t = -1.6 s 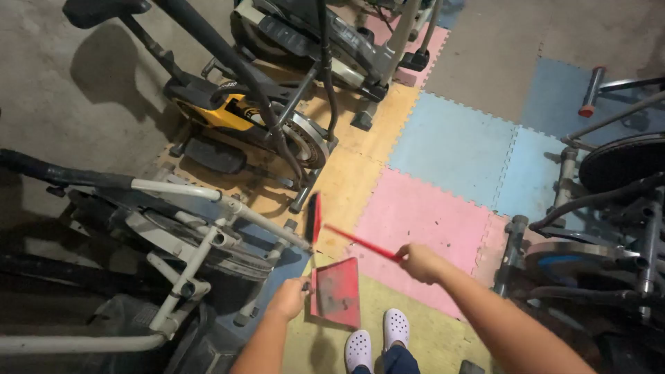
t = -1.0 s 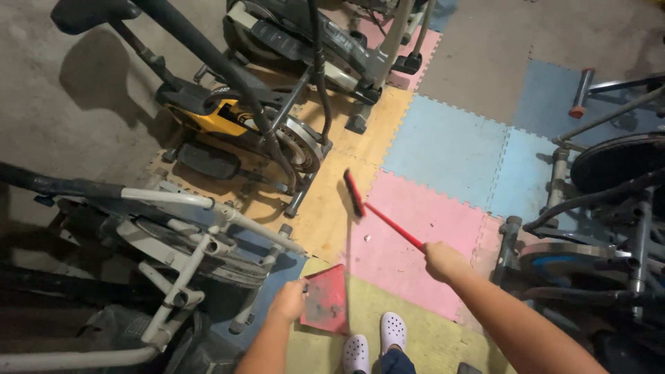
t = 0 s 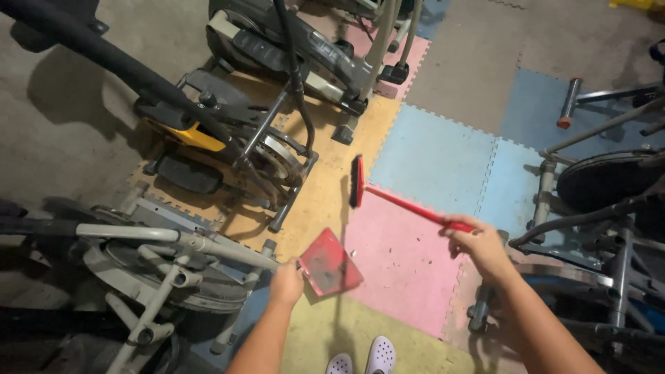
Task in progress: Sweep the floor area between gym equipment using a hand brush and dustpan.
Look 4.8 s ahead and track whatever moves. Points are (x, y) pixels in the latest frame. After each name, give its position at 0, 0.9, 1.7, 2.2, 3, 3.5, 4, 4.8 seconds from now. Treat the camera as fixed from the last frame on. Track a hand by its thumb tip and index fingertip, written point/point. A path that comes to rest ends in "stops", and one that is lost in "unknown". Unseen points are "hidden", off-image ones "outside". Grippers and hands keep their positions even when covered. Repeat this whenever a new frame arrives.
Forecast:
red broom with black bristles: (400, 203) (425, 276) (486, 302) (444, 302) (406, 303) (391, 305) (419, 338) (338, 334)
red dustpan with upright handle: (328, 265) (322, 284) (356, 278) (344, 275) (339, 289) (338, 286) (336, 289) (325, 294)
left hand: (300, 272)/(300, 266) (300, 282)/(299, 273) (335, 276)/(337, 274) (328, 276)/(337, 265) (324, 279)/(328, 272) (326, 289)/(329, 279) (313, 293)/(323, 288) (312, 293)/(320, 285)
right hand: (450, 233)/(442, 220) (468, 270)/(468, 264) (467, 332)/(474, 323) (429, 317)/(436, 317) (422, 358)/(416, 345) (368, 327)/(365, 318) outside (354, 363)/(347, 360)

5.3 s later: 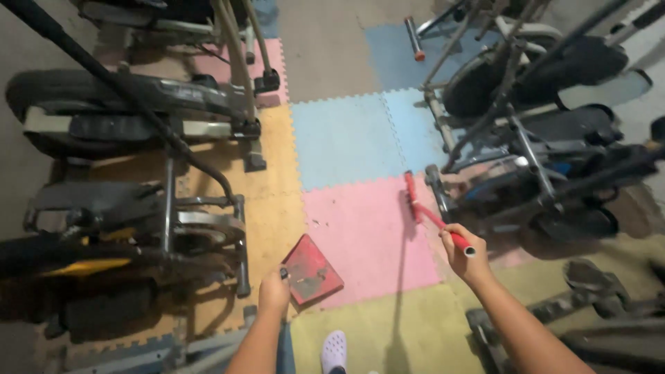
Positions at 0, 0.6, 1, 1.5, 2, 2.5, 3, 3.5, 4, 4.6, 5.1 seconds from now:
red broom with black bristles: (430, 217) (337, 219) (329, 207) (355, 179) (349, 166) (332, 192) (367, 163) (330, 202) (424, 185) (355, 223) (397, 199)
red dustpan with upright handle: (310, 272) (299, 245) (308, 233) (313, 215) (307, 208) (308, 213) (307, 213) (300, 212) (301, 214) (321, 233) (324, 224)
left hand: (285, 279)/(285, 268) (286, 239)/(286, 235) (288, 227)/(287, 222) (310, 217)/(306, 210) (298, 210)/(297, 204) (295, 214)/(295, 206) (296, 216)/(295, 209) (294, 217)/(298, 210) (296, 225)/(299, 218) (304, 244)/(311, 233) (301, 244)/(307, 233)
right hand: (446, 235)/(443, 233) (334, 245)/(332, 243) (356, 209)/(351, 212) (356, 192)/(354, 193) (367, 165)/(365, 167) (331, 208)/(330, 207) (384, 167)/(383, 169) (332, 217)/(332, 216) (443, 200)/(443, 200) (373, 229)/(370, 232) (406, 214)/(405, 212)

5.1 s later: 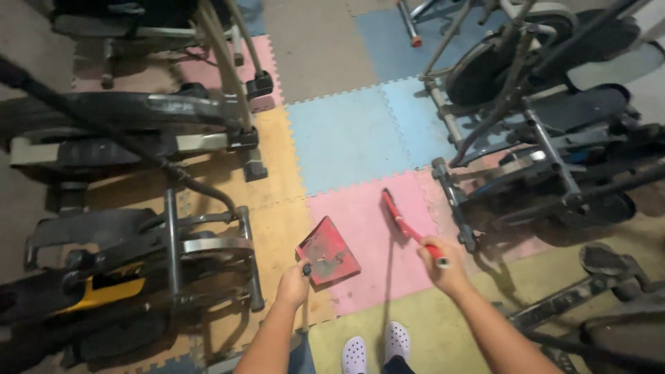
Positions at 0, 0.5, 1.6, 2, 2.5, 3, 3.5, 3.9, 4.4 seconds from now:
red broom with black bristles: (410, 233) (344, 242) (266, 277) (272, 259) (265, 247) (264, 256) (236, 279) (251, 273) (241, 280)
red dustpan with upright handle: (328, 253) (307, 270) (269, 300) (273, 292) (284, 301) (274, 295) (278, 302) (282, 307) (270, 312)
left hand: (304, 278)/(311, 264) (289, 290)/(290, 278) (263, 330)/(258, 324) (259, 310)/(253, 309) (264, 315)/(260, 315) (275, 322)/(265, 315) (274, 326)/(268, 319) (273, 331)/(269, 325) (266, 336)/(258, 329)
right hand: (422, 251)/(420, 248) (372, 236)/(371, 240) (299, 311)/(292, 311) (308, 257)/(310, 259) (291, 273)/(287, 272) (296, 261)/(295, 264) (287, 288)/(286, 289) (318, 268)/(315, 274) (278, 301)/(279, 301)

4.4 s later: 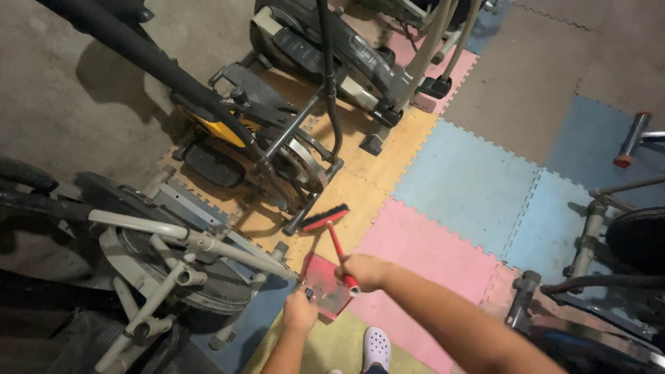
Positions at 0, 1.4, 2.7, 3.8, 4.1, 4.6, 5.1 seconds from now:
red broom with black bristles: (337, 245) (370, 286) (547, 265) (497, 176) (455, 156) (459, 121) (481, 107)
red dustpan with upright handle: (326, 286) (340, 304) (393, 261) (384, 153) (367, 132) (397, 110) (447, 107)
left hand: (311, 299)/(309, 289) (330, 295)/(330, 290) (349, 259)/(352, 244) (349, 191)/(350, 181) (343, 175)/(345, 165) (363, 163)/(362, 152) (397, 159)/(391, 148)
right hand: (348, 284)/(349, 285) (374, 319)/(373, 322) (638, 314)/(626, 312) (541, 189)/(540, 197) (483, 158)/(481, 173) (481, 116)/(481, 127) (505, 98)/(508, 106)

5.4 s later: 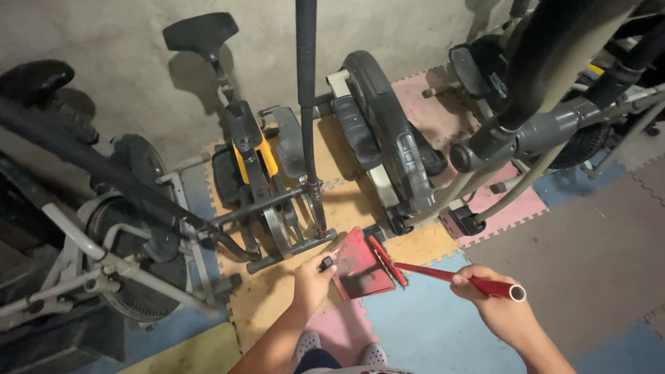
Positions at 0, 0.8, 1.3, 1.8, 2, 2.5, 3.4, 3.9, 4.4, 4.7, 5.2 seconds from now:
red broom with black bristles: (430, 272) (397, 257) (399, 245) (399, 222) (386, 213) (375, 216) (338, 166) (330, 164) (332, 172) (343, 157) (345, 180)
red dustpan with upright handle: (359, 267) (347, 285) (347, 279) (332, 226) stops
left hand: (332, 268)/(332, 255) (331, 287)/(335, 278) (336, 280)/(337, 272) (389, 242)/(393, 211) (396, 233)/(402, 220) (384, 241)/(395, 231) (353, 202)/(356, 190) (340, 202)/(342, 187) (348, 207)/(352, 188) (349, 198)/(353, 171) (340, 210)/(343, 160)
right hand: (456, 282)/(455, 288) (415, 275)/(416, 279) (413, 269)/(417, 271) (403, 248)/(404, 244) (386, 245)/(383, 235) (415, 233)/(404, 233) (356, 200)/(359, 200) (336, 191)/(338, 194) (353, 194)/(351, 196) (351, 187)/(351, 186) (353, 194)/(353, 193)

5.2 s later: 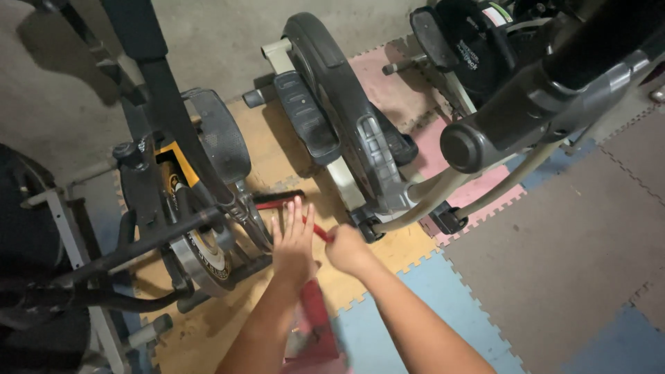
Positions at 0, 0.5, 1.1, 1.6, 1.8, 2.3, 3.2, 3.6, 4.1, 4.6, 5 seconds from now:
red broom with black bristles: (316, 229) (295, 211) (316, 199) (306, 206) (312, 204) (337, 260) (347, 254) (343, 216) (360, 258) (375, 319) (405, 359)
left hand: (316, 266)/(310, 205) (312, 250)/(321, 217) (318, 221)/(321, 200) (305, 219)/(308, 219) (321, 224)/(328, 217) (359, 293)/(362, 287) (377, 278)/(375, 281) (357, 250)/(363, 243) (380, 289)/(381, 287) (398, 346)/(400, 358) outside
right hand: (329, 246)/(328, 242) (318, 256)/(315, 255) (314, 228)/(320, 214) (302, 221)/(304, 221) (323, 234)/(319, 229) (368, 307)/(365, 297) (382, 285)/(379, 279) (355, 268)/(353, 255) (381, 296)/(379, 291) (403, 368)/(402, 358) outside

